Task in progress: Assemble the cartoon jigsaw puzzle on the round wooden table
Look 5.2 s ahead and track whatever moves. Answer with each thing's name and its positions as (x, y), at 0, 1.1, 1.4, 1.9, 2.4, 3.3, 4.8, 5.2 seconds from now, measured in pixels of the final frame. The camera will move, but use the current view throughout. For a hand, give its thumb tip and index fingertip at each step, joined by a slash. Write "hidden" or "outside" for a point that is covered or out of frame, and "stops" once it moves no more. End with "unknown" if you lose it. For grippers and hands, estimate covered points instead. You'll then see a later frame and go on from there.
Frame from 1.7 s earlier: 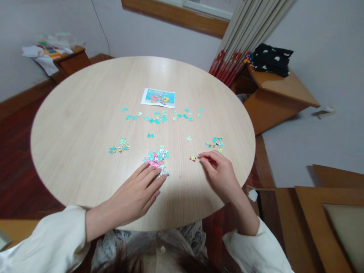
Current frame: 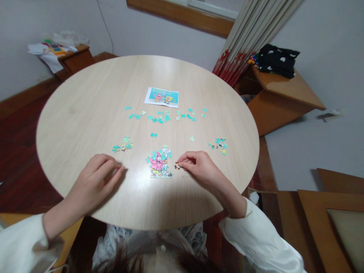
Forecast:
yellow and red puzzle piece: (177, 165) (174, 164) (190, 158) stops
left hand: (123, 169)/(122, 171) (156, 195)/(168, 182) (121, 154)/(122, 154) (118, 150)/(121, 148) (118, 151)/(119, 148) (114, 154)/(120, 154) (127, 143)/(127, 141) (128, 141)/(126, 141)
right hand: (177, 164)/(177, 167) (176, 161)/(175, 164) (191, 156)/(189, 158) (192, 156)/(190, 156) (191, 156)/(190, 155) (193, 155)/(192, 156) (200, 152)/(198, 154) (237, 157)/(233, 156)

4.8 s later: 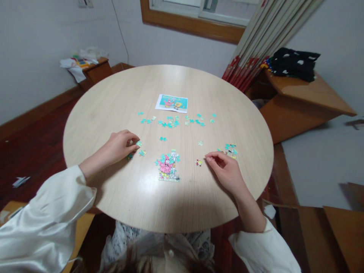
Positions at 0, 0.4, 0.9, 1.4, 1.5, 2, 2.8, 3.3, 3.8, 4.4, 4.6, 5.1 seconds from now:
teal patterned puzzle piece: (221, 151) (221, 151) (221, 151) (221, 151) (221, 151) (221, 151) (219, 153) (212, 153) (178, 170) stops
yellow puzzle piece: (234, 157) (234, 157) (231, 160) (230, 165) stops
left hand: (138, 145)/(137, 144) (138, 144)/(136, 144) (139, 144)/(135, 143) (142, 151)/(139, 150) (143, 156)/(140, 154) (154, 185)/(160, 178) (156, 192)/(167, 181) (158, 191)/(171, 181) (164, 192)/(173, 181) stops
right hand: (208, 157)/(205, 159) (247, 163)/(243, 162) (232, 163)/(227, 160) (233, 155)/(229, 151) (233, 155)/(229, 152) (228, 155)/(223, 153) (217, 153)/(214, 154) (211, 156)/(208, 155) (176, 170)/(178, 169) (176, 171)/(175, 170) stops

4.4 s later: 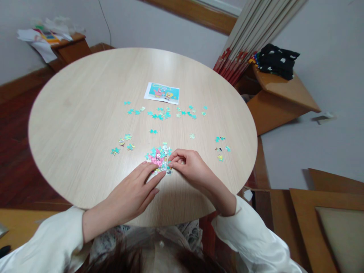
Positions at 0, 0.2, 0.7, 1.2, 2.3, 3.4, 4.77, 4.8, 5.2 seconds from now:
yellow and red puzzle piece: (190, 155) (190, 155) (190, 155) (190, 155) (190, 155) (188, 158) (173, 164) stops
left hand: (155, 186)/(167, 175) (155, 185)/(166, 175) (155, 185)/(166, 175) (156, 186)/(168, 175) (157, 185)/(169, 176) (156, 183)/(169, 175) (157, 185)/(172, 173) (156, 185)/(172, 173) (157, 184)/(173, 170)
right hand: (168, 165)/(168, 164) (168, 164)/(166, 163) (168, 163)/(166, 163) (168, 163)/(166, 163) (210, 154)/(211, 155) (185, 160)/(186, 160) (170, 164)/(174, 166) (171, 164)/(174, 166) (172, 163)/(176, 163)

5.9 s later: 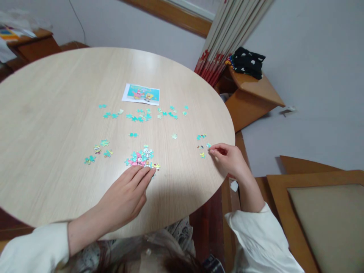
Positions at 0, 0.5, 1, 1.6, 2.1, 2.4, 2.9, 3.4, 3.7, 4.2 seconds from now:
yellow puzzle piece: (202, 155) (202, 155) (201, 155) (158, 159) (158, 159) (156, 161) (157, 159) (180, 155) stops
left hand: (144, 187)/(155, 172) (143, 186)/(154, 171) (140, 192)/(158, 175) (141, 193)/(158, 174) (141, 193)/(159, 174) (141, 193)/(160, 173) (141, 193)/(159, 174) (141, 192)/(159, 173) (140, 190)/(158, 176) (91, 162)/(81, 175)
right hand: (209, 150)/(208, 151) (200, 157)/(201, 156) (200, 156)/(201, 156) (158, 158)/(157, 160) (159, 155)/(153, 158) (157, 156)/(150, 160) (159, 155)/(154, 159) (181, 151)/(179, 154) (181, 152)/(181, 153) (191, 147)/(192, 150)

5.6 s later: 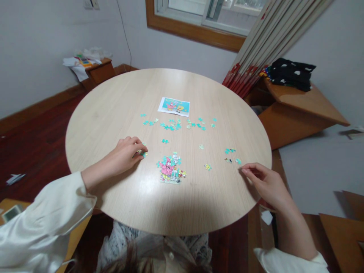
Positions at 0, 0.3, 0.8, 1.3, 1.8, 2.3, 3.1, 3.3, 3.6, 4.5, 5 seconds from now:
teal and yellow puzzle piece: (144, 155) (144, 155) (145, 153) (156, 157) (168, 162) (179, 167) (181, 168) stops
left hand: (143, 154)/(147, 153) (141, 154)/(145, 155) (144, 153)/(144, 154) (156, 158)/(154, 158) (170, 165)/(169, 167) (167, 182)/(175, 177) (172, 183)/(179, 173) (171, 182)/(179, 173) (170, 181)/(181, 173) (147, 160)/(150, 160) (140, 149)/(137, 150)
right hand: (241, 169)/(241, 171) (237, 169)/(236, 171) (226, 166)/(226, 170) (207, 166)/(205, 168) (179, 165)/(178, 164) (179, 165)/(177, 167) (193, 158)/(195, 160) (212, 159)/(211, 160) (213, 165)/(211, 166) (208, 168)/(208, 166) (208, 168)/(208, 167)

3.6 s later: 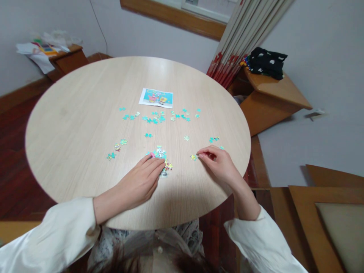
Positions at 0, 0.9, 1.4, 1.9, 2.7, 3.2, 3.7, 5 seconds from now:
yellow puzzle piece: (194, 157) (194, 157) (194, 157) (193, 158) hidden hidden hidden (173, 162)
yellow and white cartoon puzzle piece: (118, 147) (117, 147) (116, 147) (120, 143) (164, 162) (169, 161) (169, 161) hidden
left hand: (156, 176)/(168, 166) (128, 157)/(132, 157) (122, 147)/(119, 148) (122, 147)/(121, 146) (165, 164)/(161, 163) (160, 169)/(166, 168) (163, 179)/(169, 169) (164, 180)/(172, 166)
right hand: (198, 155)/(196, 156) (194, 158)/(194, 157) (194, 159)/(194, 157) (194, 159)/(193, 157) (162, 163)/(161, 163) (171, 160)/(167, 160) (172, 160)/(167, 160) (176, 164)/(174, 163)

